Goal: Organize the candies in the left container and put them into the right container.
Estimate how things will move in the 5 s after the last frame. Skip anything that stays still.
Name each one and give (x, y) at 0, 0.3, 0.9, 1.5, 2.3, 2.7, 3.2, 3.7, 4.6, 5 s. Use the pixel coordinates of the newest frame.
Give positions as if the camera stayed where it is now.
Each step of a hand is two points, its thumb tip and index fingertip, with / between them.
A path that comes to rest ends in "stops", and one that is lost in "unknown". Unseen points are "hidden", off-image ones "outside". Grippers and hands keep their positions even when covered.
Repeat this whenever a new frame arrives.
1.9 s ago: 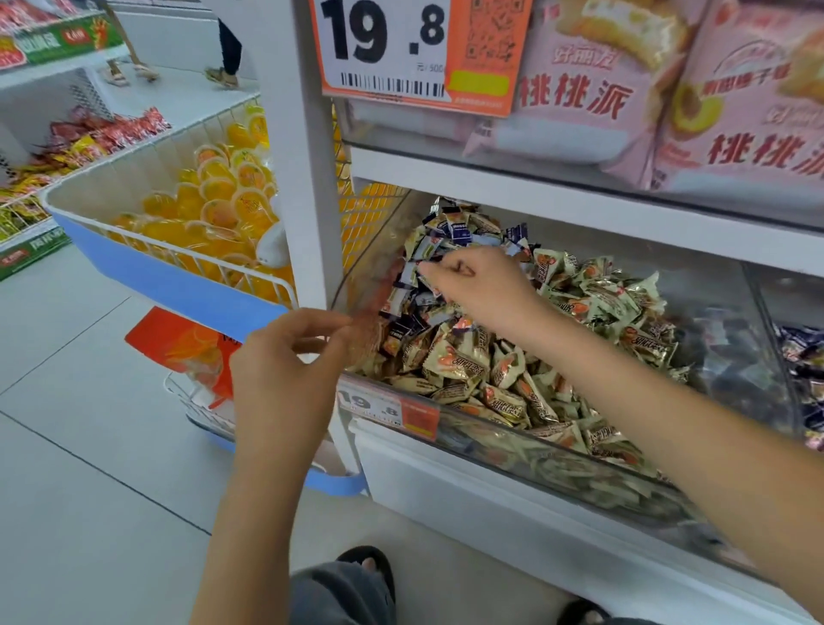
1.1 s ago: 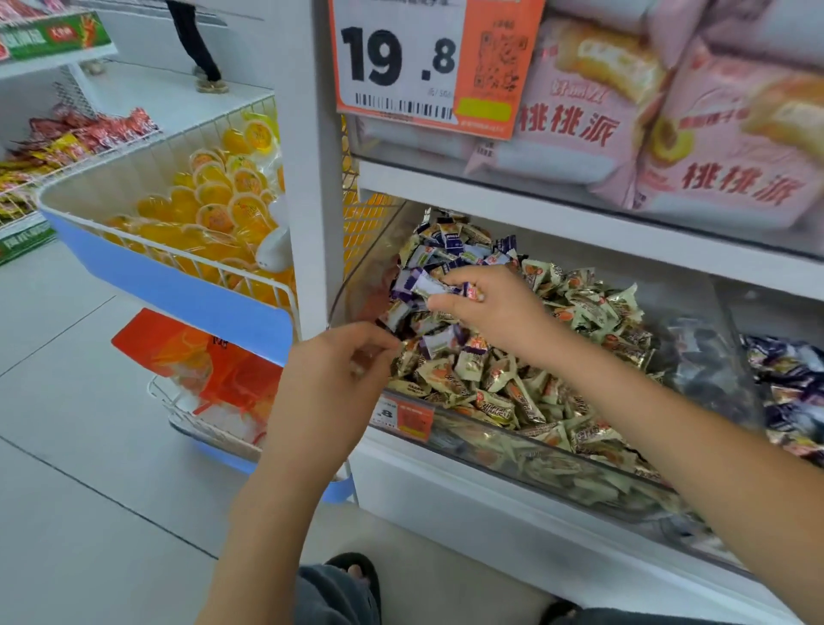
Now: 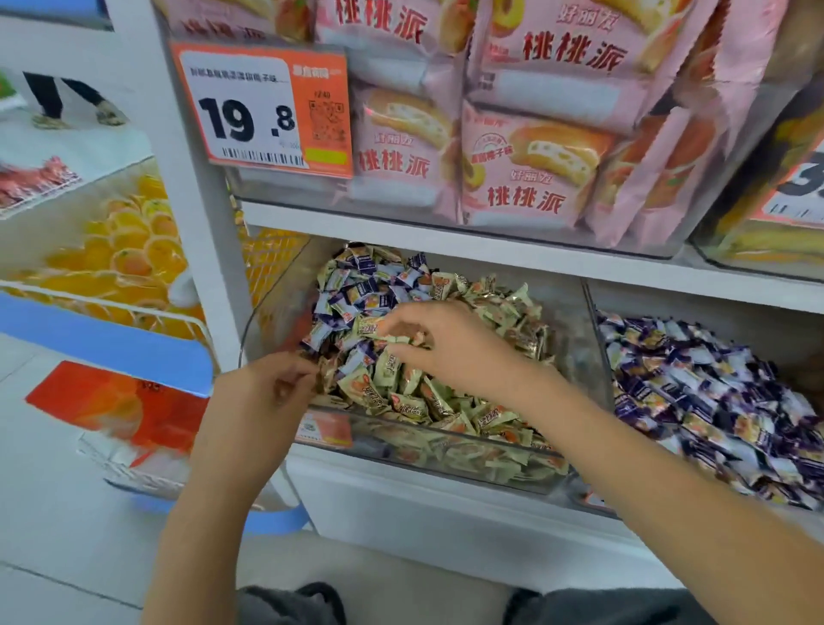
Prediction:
handful of purple and white candies: (345, 342) (346, 351) (324, 350) (412, 324) hidden hidden hidden hidden hidden hidden
handful of purple and white candies: hidden hidden hidden hidden hidden hidden (331, 339) (323, 344) (469, 315) (678, 352)
left hand: (309, 377)/(320, 372) (274, 380)/(290, 366) (271, 384)/(288, 373) (291, 385)/(305, 376) (348, 400)/(365, 400) (290, 398)/(316, 391) (271, 407)/(291, 395) (276, 403)/(296, 390) (342, 394)/(360, 394) (356, 405)/(379, 400)
right hand: (386, 346)/(375, 332) (330, 374)/(324, 358) (334, 340)/(304, 334) (396, 289)/(397, 300) (605, 398)/(600, 360) (547, 319)/(540, 323) (362, 384)/(370, 378) (317, 364)/(301, 329) (446, 292)/(439, 302) (666, 328)/(649, 342)

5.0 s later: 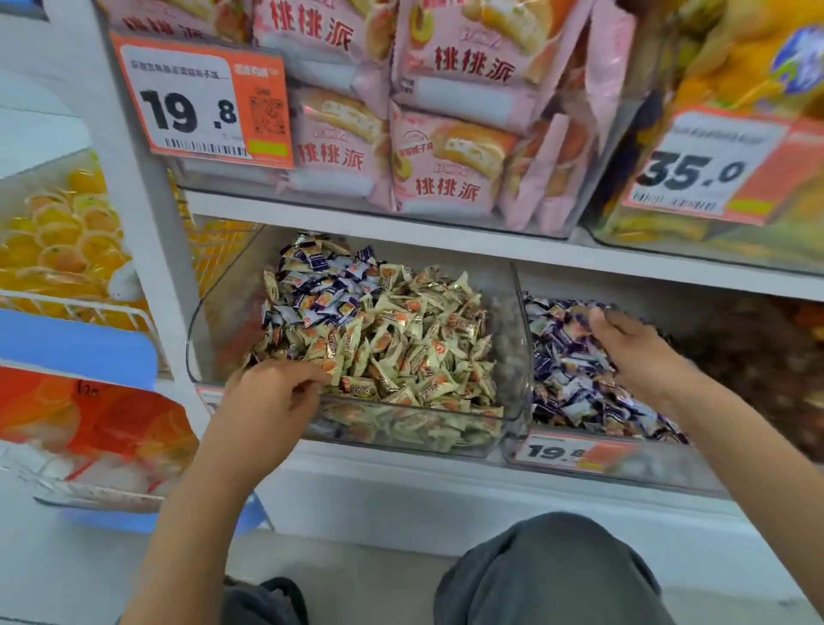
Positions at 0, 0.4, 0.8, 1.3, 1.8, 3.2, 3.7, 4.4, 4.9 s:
handful of purple and white candies: hidden hidden hidden (279, 312) (273, 316) (572, 285) hidden hidden hidden
left hand: (312, 385)/(333, 379) (326, 378)/(343, 373) (279, 384)/(299, 372) (270, 379)/(288, 369) (277, 372)/(294, 371) (289, 379)/(307, 373) (303, 381)/(322, 371) (250, 373)/(265, 357) (251, 372)/(269, 361)
right hand: (583, 303)/(573, 319) (542, 369)/(529, 330) (438, 329)/(408, 325) (265, 334)/(265, 279) (253, 321)/(258, 304) (548, 275)/(552, 272) (517, 365)/(512, 329) (311, 335)/(303, 295) (294, 313)/(287, 291)

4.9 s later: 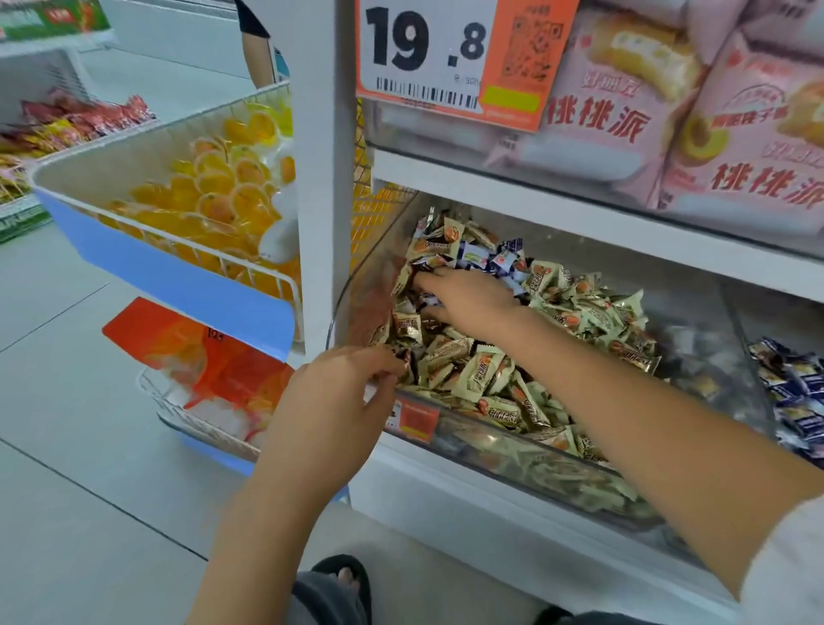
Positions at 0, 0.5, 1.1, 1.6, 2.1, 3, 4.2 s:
handful of purple and white candies: (429, 298) (474, 281) (715, 334) hidden hidden hidden hidden
handful of purple and white candies: hidden hidden hidden hidden hidden (418, 296) outside
left hand: (389, 371)/(407, 361) (399, 368)/(414, 359) (429, 375)/(442, 371) (446, 386)/(464, 386) (411, 381)/(429, 377) (402, 383)/(422, 374) (414, 394)/(438, 392)
right hand: (423, 302)/(417, 275) (466, 252)/(461, 250) (732, 310)/(728, 310) (712, 446)/(698, 397) (735, 394)/(697, 369) (395, 308)/(413, 278) outside

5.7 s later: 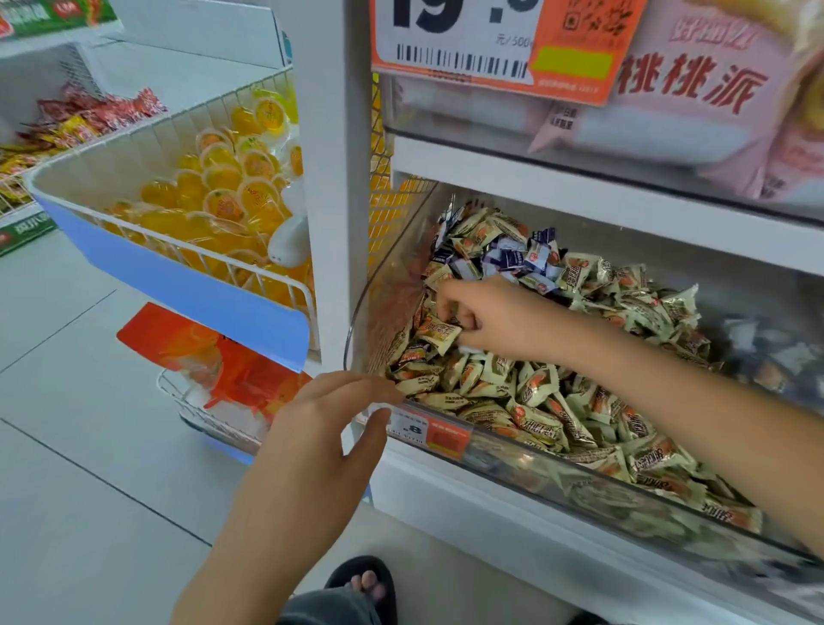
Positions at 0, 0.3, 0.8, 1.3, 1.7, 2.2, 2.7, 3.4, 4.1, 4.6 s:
purple and white wrapped candy: hidden hidden (468, 284) (471, 338) (494, 311) outside hidden hidden hidden hidden
left hand: (386, 412)/(414, 397) (390, 407)/(418, 394) (392, 406)/(416, 394) (392, 403)/(416, 388) (409, 394)/(427, 389) (426, 463)/(445, 401) (417, 438)/(436, 393) (415, 419)/(440, 403) (412, 426)/(436, 401) (417, 419)/(441, 393)
right hand: (459, 335)/(443, 319) (413, 330)/(400, 304) (440, 301)/(430, 293) (441, 355)/(453, 337) (465, 321)/(472, 316) outside (510, 421)/(458, 384) (464, 355)/(441, 345) (446, 435)/(452, 435) (485, 479)/(477, 438)

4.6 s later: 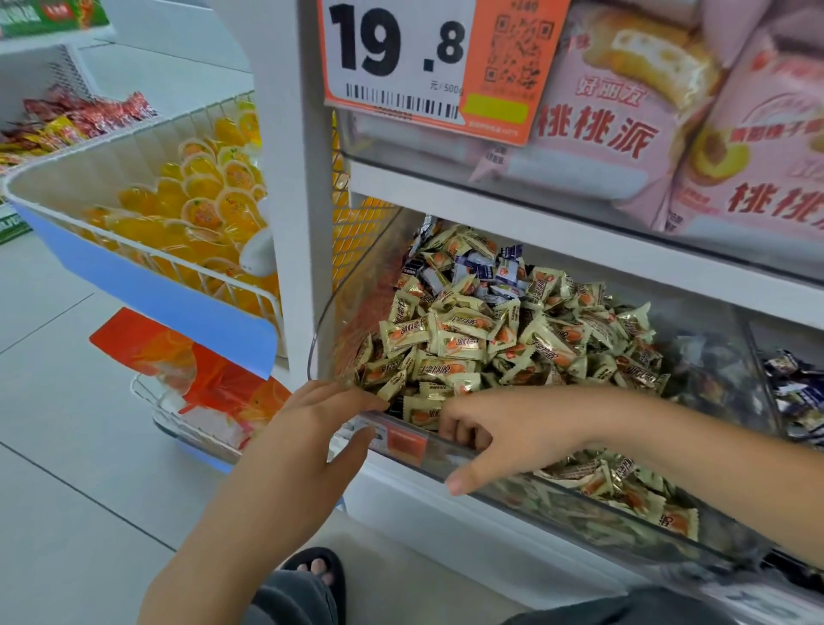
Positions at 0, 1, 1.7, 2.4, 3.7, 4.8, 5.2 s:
handful of purple and white candies: hidden hidden hidden (525, 313) hidden (546, 305) (674, 390)
small bunch of purple and white candies: hidden hidden hidden hidden hidden (441, 329) (456, 316)
left hand: (375, 425)/(399, 400) (370, 440)/(398, 404) (367, 431)/(394, 404) (372, 417)/(400, 399) (416, 356)/(457, 326) (446, 335)/(445, 314) (443, 308)/(454, 305)
right hand: (437, 483)/(436, 444) (459, 388)/(436, 379) (410, 402)/(388, 385) (508, 328)/(489, 309) (471, 340)/(453, 325) (512, 294)/(516, 275) (698, 352)/(647, 335)

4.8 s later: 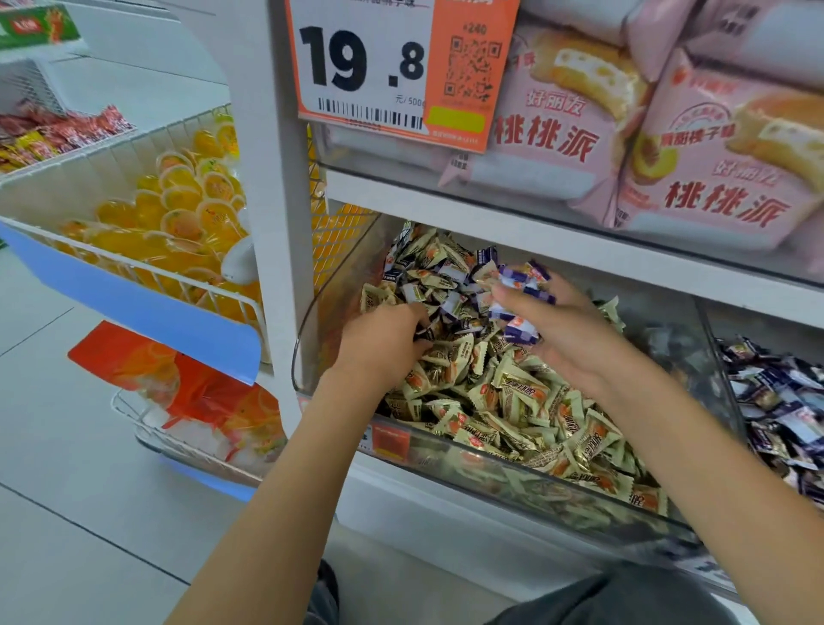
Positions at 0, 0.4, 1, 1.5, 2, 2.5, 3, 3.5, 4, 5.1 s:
handful of purple and white candies: (520, 302) (636, 374) outside hidden hidden hidden hidden hidden hidden hidden
small bunch of purple and white candies: (422, 330) (436, 317) outside hidden hidden hidden hidden hidden hidden hidden
handful of purple and white candies: hidden hidden hidden hidden hidden hidden (459, 304) (476, 280) (478, 283) (495, 331)
left hand: (428, 336)/(426, 315) (423, 309)/(434, 306) outside (677, 466)/(679, 432) (596, 454)/(607, 438) (561, 443)/(566, 427) (415, 326)/(437, 295) (392, 308)/(416, 301) (426, 327)/(435, 321) (469, 313)/(476, 267)
right hand: (487, 293)/(491, 275) (653, 337)/(611, 325) outside (726, 445)/(717, 395) (771, 403)/(779, 378) outside/(794, 436) (495, 326)/(459, 309) (473, 285)/(473, 283) (468, 284)/(475, 295) (480, 316)/(477, 314)

